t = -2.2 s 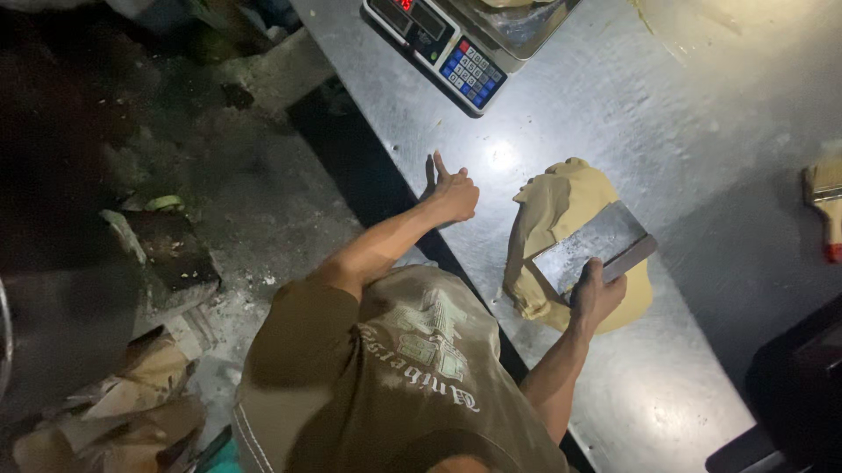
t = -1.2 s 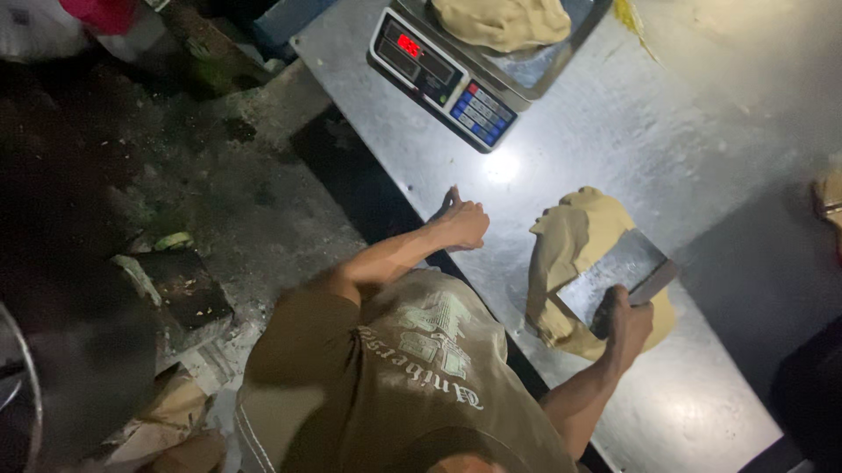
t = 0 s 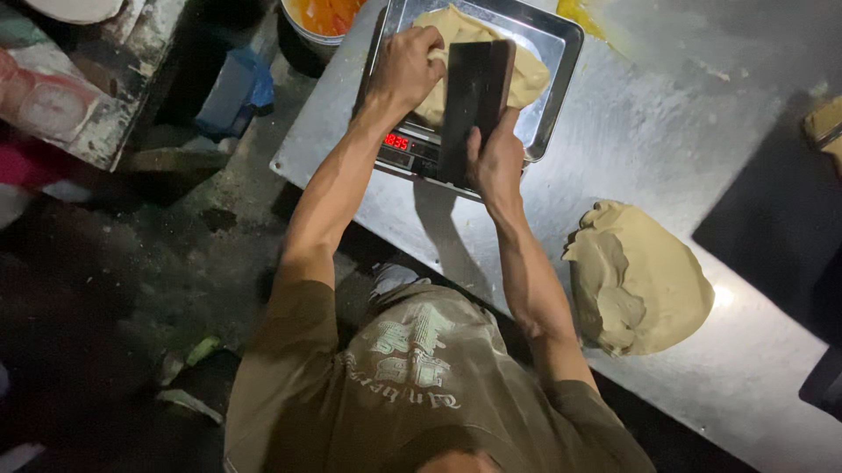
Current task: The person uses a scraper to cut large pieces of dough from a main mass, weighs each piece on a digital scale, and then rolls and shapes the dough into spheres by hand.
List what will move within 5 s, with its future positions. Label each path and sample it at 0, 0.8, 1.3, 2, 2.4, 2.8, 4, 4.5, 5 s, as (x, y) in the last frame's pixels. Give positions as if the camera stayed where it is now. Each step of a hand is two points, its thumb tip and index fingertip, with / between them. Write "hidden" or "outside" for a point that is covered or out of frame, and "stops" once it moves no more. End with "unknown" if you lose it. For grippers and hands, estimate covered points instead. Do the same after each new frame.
metal dough scraper: (476, 108) (725, 286) (706, 338) (670, 281) stops
large dough piece: (476, 63) (476, 63) (476, 63) (476, 63) (477, 63) (566, 28) (595, 441) outside outside
left hand: (435, 56)/(437, 41) (619, 277)/(614, 235) (629, 316)/(661, 288) (414, 261)/(408, 241) (430, 170)/(435, 147) (476, 136)/(473, 103) outside outside outside
right hand: (477, 130)/(505, 108) (727, 297)/(759, 290) (702, 356)/(715, 356) (565, 222)/(580, 185) (439, 107)/(425, 79) (580, 25)/outside outside/(652, 471) outside outside

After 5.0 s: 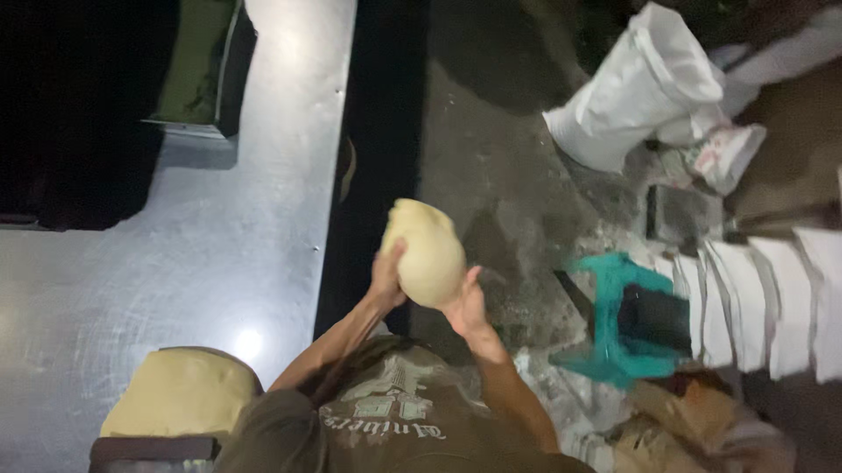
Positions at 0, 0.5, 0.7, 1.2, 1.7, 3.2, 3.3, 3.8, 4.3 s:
large dough piece: (424, 252) (502, 189) (501, 167) (577, 80) (593, 20) outside outside outside outside
left hand: (399, 239)/(417, 231) (453, 163)/(471, 160) (472, 141)/(504, 156) (560, 55)/(571, 61) outside/(582, 11) outside outside outside (577, 25)/(554, 22)
right hand: (477, 264)/(452, 251) (543, 174)/(518, 164) (526, 130)/(514, 124) (616, 77)/(580, 72) outside outside outside outside (579, 33)/(567, 30)

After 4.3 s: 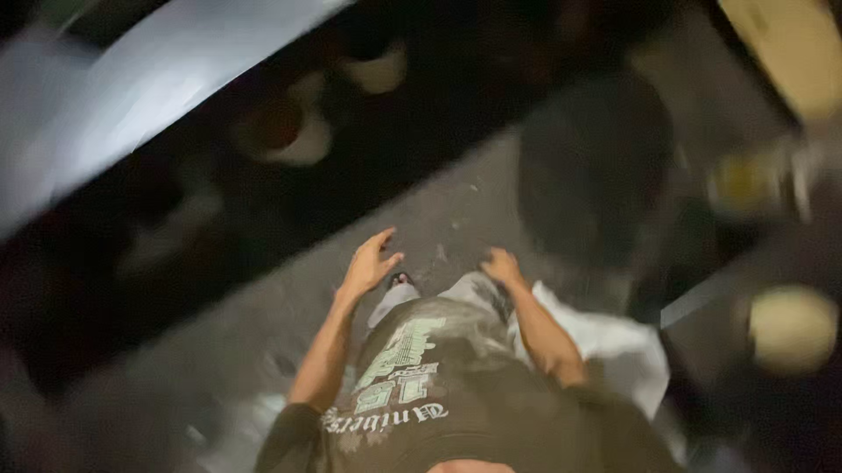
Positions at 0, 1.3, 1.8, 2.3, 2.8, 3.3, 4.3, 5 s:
left hand: (398, 254)/(390, 226) (87, 354)/(81, 358) outside outside outside outside outside outside
right hand: (477, 262)/(484, 246) outside outside outside outside outside outside outside

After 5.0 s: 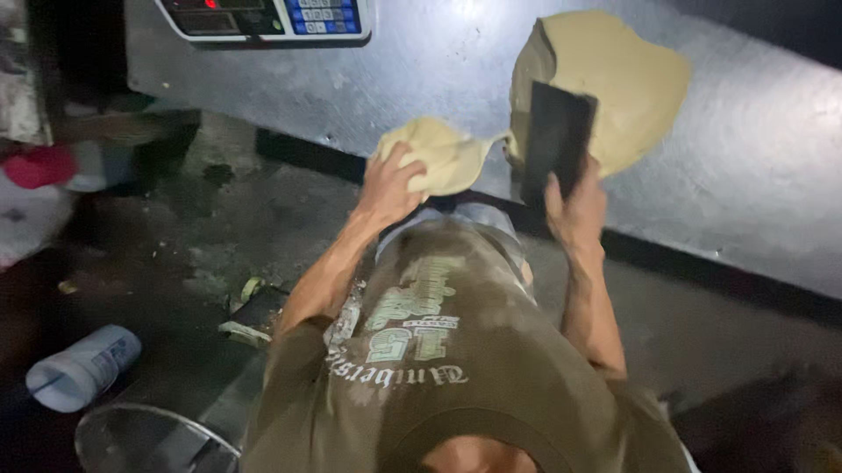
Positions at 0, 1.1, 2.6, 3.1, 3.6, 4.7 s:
metal dough scraper: (558, 142) (484, 122) (548, 149) (455, 89) outside (573, 206)
large dough piece: (434, 155) outside stops
left hand: (425, 198)/(426, 173) outside (395, 92)/(397, 91) outside outside (474, 47)/(487, 20)
right hand: (553, 176)/(585, 148) (487, 160)/(516, 146) (553, 169)/(578, 147) (472, 114)/(503, 96) outside (559, 223)/(583, 213)

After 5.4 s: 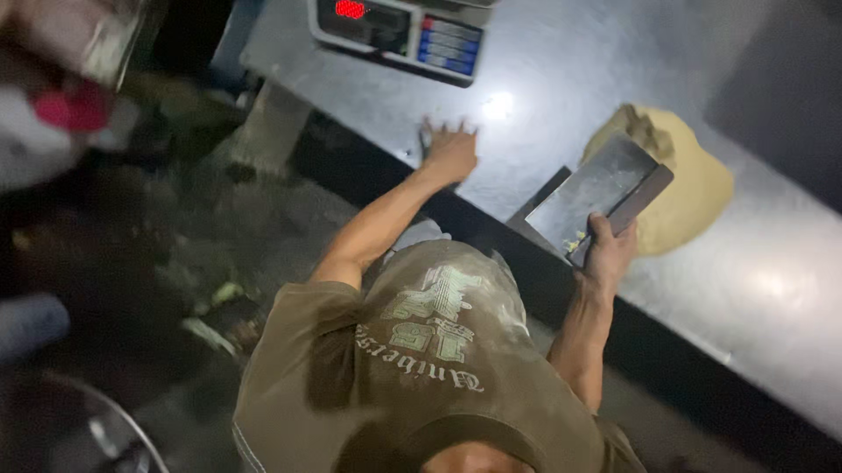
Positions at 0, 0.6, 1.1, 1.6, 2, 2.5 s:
metal dough scraper: (600, 197) (531, 172) (537, 148) (502, 67) outside outside
left hand: (472, 163)/(479, 135) (428, 151)/(429, 151) (428, 150)/(428, 150) outside outside outside
right hand: (596, 217)/(617, 198) (533, 184)/(543, 171) (535, 157)/(550, 149) (497, 85)/(517, 68) outside (496, 11)/outside

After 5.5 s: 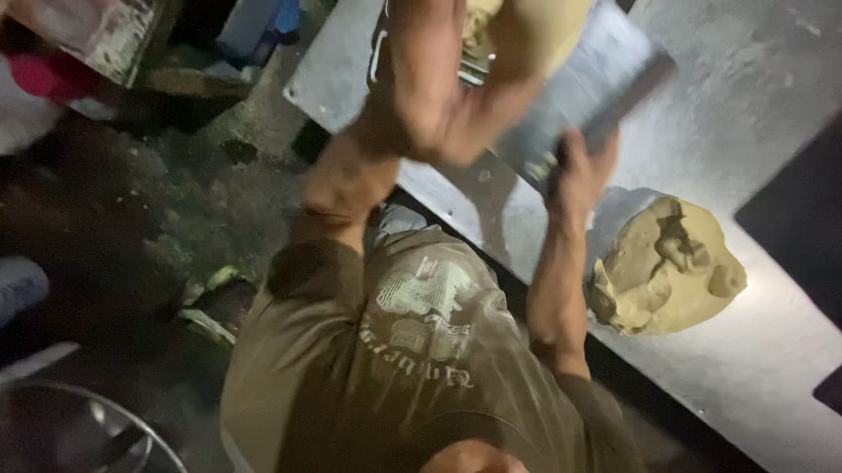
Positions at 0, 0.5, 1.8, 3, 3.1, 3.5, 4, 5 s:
metal dough scraper: (592, 92) (704, 372) (662, 286) (607, 310) (605, 301) (589, 292) (609, 316) (590, 284)
small dough lump: (542, 33) (635, 211) (645, 215) (630, 216) (630, 216) (630, 216) (630, 216) hidden
left hand: (522, 70)/(539, 24) (581, 256)/(615, 237) (633, 214)/(640, 203) unknown
right hand: (569, 129)/(592, 110) (688, 380)/(710, 374) (645, 299)/(689, 305) (595, 320)/(615, 317) (593, 323)/(613, 318) (583, 313)/(606, 307) (599, 334)/(618, 328) (581, 307)/(604, 298)

